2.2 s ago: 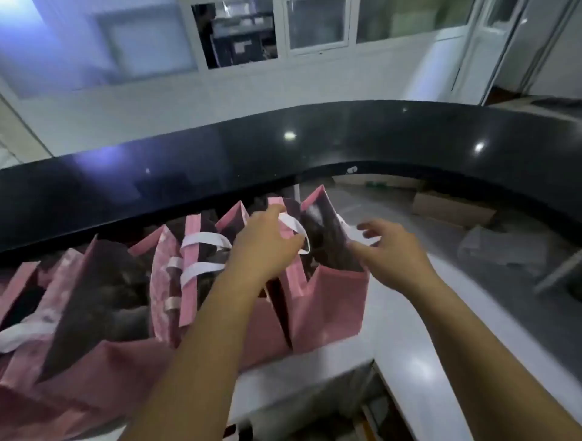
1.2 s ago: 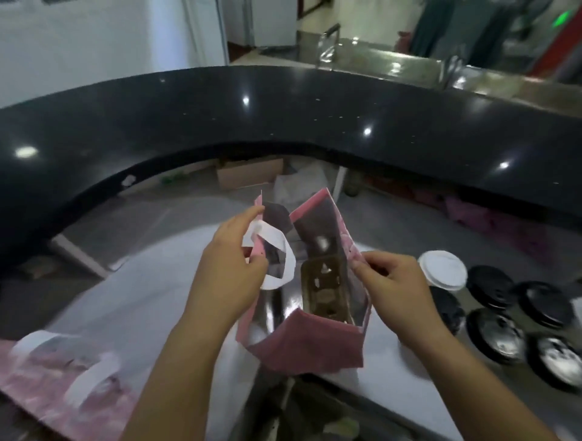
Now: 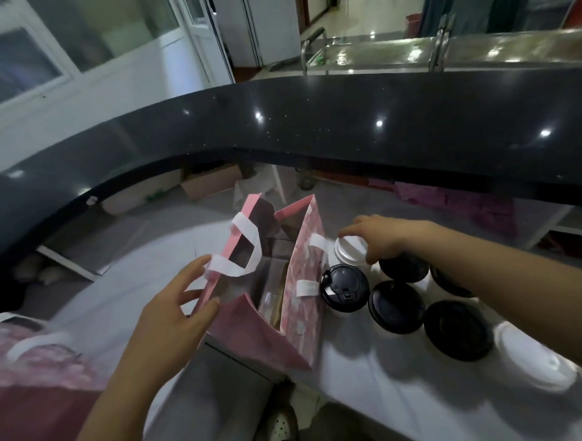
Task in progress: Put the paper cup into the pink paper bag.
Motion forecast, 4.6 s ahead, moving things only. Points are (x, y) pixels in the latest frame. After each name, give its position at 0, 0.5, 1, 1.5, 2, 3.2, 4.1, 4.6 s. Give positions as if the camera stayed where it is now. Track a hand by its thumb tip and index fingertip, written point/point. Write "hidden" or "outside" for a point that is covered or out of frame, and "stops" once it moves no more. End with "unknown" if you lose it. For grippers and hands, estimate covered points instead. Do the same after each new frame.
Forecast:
pink paper bag with white handles: (271, 286) (271, 286) (274, 287) (281, 289) (263, 300) (261, 277) (258, 269) (258, 269)
paper cup with white lid: (351, 251) (344, 253) (354, 225) (297, 171) (228, 222) (266, 263) (262, 257) (262, 257)
left hand: (218, 298)/(217, 256) (217, 283)/(206, 246) (261, 211)/(264, 177) (254, 215)/(264, 179) (224, 211)/(240, 182) (225, 209)/(239, 184) (238, 195)/(250, 158) (230, 249)/(230, 203)
right hand: (368, 262)/(338, 234) (356, 268)/(330, 236) (357, 241)/(345, 202) (299, 204)/(293, 138) (225, 254)/(213, 202) (269, 262)/(264, 244) (284, 223)/(289, 197) (331, 305)/(324, 262)

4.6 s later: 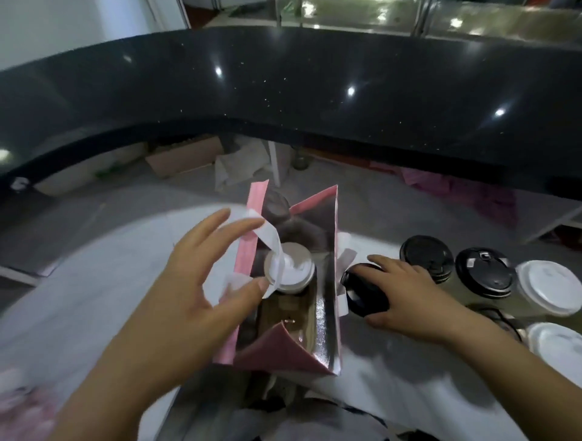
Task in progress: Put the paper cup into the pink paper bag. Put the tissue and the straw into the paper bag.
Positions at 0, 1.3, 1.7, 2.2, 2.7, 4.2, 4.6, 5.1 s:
pink paper bag with white handles: (286, 286) (288, 308) (283, 278) (296, 280) (308, 280) (287, 269) stops
paper cup with black lid: (366, 291) (304, 275) (258, 324) (257, 332) (263, 337) (282, 325) hidden hidden
left hand: (276, 286)/(269, 217) (241, 377)/(255, 369) (224, 363)/(224, 355) (230, 407)/(183, 300) (233, 415)/(190, 305) outside outside outside
right hand: (363, 319)/(347, 265) (309, 356)/(269, 253) (275, 352)/(216, 303) (277, 333)/(221, 312) (277, 333)/(232, 310) outside/(547, 404) outside outside

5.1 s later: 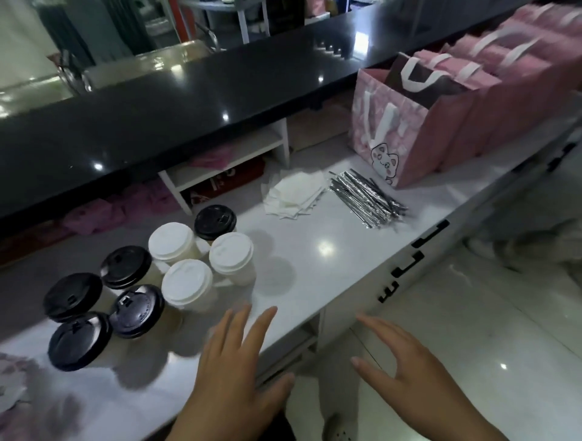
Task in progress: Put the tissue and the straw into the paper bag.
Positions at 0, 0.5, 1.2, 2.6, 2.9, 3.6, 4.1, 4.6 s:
white tissues: hidden hidden (295, 187) (373, 166) (376, 170) (378, 159) (395, 176) (354, 213)
left hand: (294, 377)/(268, 304) (330, 231)/(310, 206) (288, 186)/(281, 184) (296, 181)/(280, 180) (282, 187)/(273, 189) (371, 163)/(368, 158) (389, 164)/(370, 184) (346, 219)/(349, 208)
right hand: (347, 361)/(349, 314) (385, 252)/(385, 226) (390, 193)/(381, 179) (374, 163)/(371, 159) (382, 167)/(380, 162) (390, 152)/(384, 149) (383, 159)/(375, 162) (383, 201)/(375, 191)

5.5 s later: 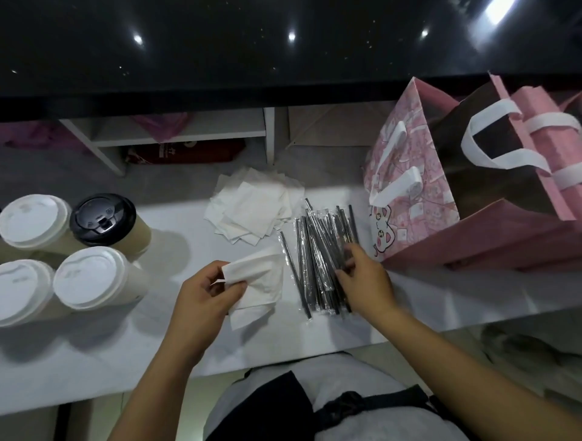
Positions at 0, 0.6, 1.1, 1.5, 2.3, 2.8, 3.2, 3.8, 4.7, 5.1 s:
white tissues: (254, 285) (261, 277) (296, 262) (298, 256) (324, 271) (329, 274) (342, 276) (335, 413) hidden hidden
wrapped black straws: (344, 250) (344, 252) (297, 255) (296, 251) (327, 265) (318, 264) (290, 272) (263, 410) hidden hidden
left hand: (243, 284)/(246, 276) (253, 274)/(259, 255) (284, 260)/(292, 245) (294, 241)/(299, 244) (324, 257)/(323, 252) (310, 258)/(312, 259) (321, 306)/(317, 269) (306, 414)/(289, 391) unknown
right hand: (337, 271)/(340, 245) (360, 276)/(352, 271) (330, 281)/(325, 275) (342, 257)/(333, 257) (343, 257)/(344, 228) (347, 277)/(342, 268) (353, 302)/(348, 292) (340, 424)/(313, 403) outside unknown

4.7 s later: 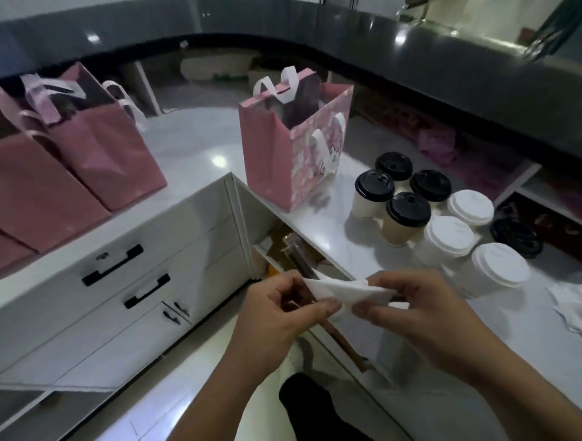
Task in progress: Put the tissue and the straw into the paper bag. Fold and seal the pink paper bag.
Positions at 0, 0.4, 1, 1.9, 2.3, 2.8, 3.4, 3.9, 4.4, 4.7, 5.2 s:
pink paper bag with white handles: (296, 141) (296, 141) (286, 120) (276, 108) (278, 94) (285, 112) (297, 139) (295, 133) (295, 124) (295, 131) (292, 128)
white tissues: (347, 293) (339, 86) (299, 36) (265, 93) hidden hidden hidden hidden hidden hidden hidden
wrapped black straws: (305, 266) (313, 91) (288, 65) hidden hidden hidden hidden hidden hidden hidden hidden
left hand: (338, 300)/(327, 277) (252, 124)/(254, 109) (278, 83)/(294, 52) (271, 74)/(281, 49) (268, 69)/(272, 50) (250, 150)/(249, 127) (254, 146)/(255, 124) (259, 125)/(268, 117) (263, 101)/(264, 92) (265, 106)/(271, 91) (263, 107)/(280, 70)
right hand: (350, 302)/(346, 294) (344, 105)/(342, 98) (315, 43)/(313, 51) (290, 78)/(291, 74) (362, 76)/(351, 87) (344, 93)/(328, 109) (341, 150)/(337, 142) (333, 134)/(330, 130) (335, 114)/(334, 107) (335, 113)/(336, 107) (332, 114)/(331, 108)

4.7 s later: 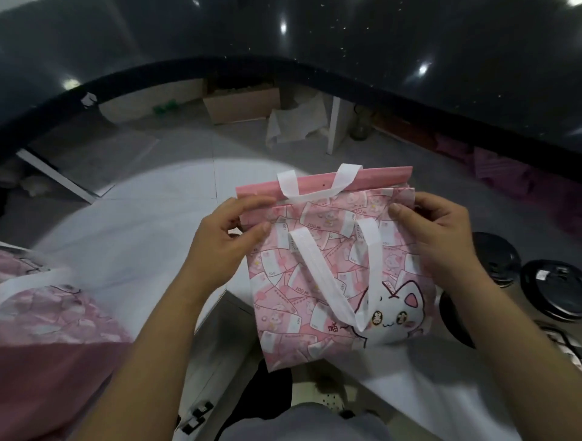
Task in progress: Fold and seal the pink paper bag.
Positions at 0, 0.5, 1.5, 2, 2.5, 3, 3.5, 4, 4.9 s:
pink paper bag with white handles: (335, 268) (334, 280) (350, 309) (341, 273) (333, 279) (336, 294) (337, 294) (336, 309) (380, 329)
left hand: (265, 222)/(272, 198) (267, 239)/(286, 176) (264, 269)/(276, 259) (241, 264)/(251, 246) (297, 249)/(290, 234) (325, 242)/(318, 242) (266, 261)/(277, 249) (250, 279)/(256, 267) (294, 362)/(284, 332)
right hand: (390, 208)/(389, 197) (389, 220)/(386, 209) (402, 227)/(393, 223) (425, 234)/(419, 222) (367, 242)/(365, 232) (350, 250)/(340, 251) (389, 262)/(388, 244) (429, 262)/(411, 250) (399, 423)/(418, 412)

